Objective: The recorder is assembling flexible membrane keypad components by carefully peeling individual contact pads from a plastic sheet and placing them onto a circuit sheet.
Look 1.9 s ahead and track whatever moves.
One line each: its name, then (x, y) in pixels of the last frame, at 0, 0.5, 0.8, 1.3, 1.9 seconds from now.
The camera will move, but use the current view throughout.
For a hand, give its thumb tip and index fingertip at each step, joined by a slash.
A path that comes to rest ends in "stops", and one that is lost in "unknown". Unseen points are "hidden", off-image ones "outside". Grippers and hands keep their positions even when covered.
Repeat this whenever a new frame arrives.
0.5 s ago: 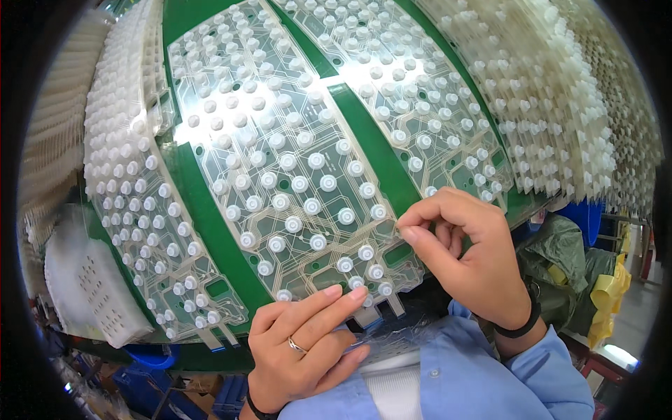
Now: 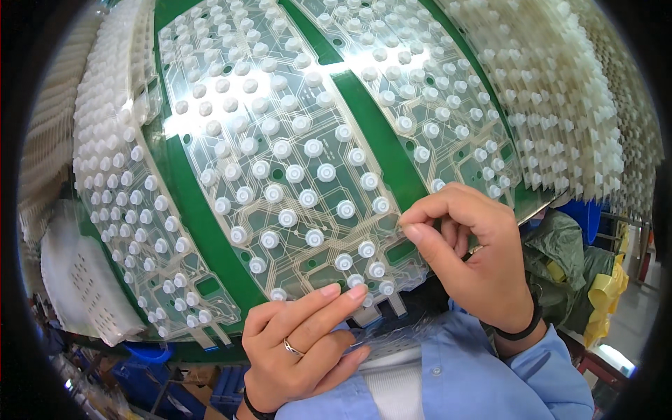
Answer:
clear membrane circuit sheet with white domes: (268, 143) (269, 142) (270, 144) (284, 154) (415, 63)
left hand: (362, 347)/(337, 346) (364, 347)/(337, 347) (364, 346)/(335, 348) (363, 373)/(345, 369) (246, 363)/(235, 356)
right hand: (414, 228)/(414, 222) (414, 230)/(413, 224) (410, 229)/(407, 217) (415, 309)/(408, 306) (516, 176)/(531, 129)

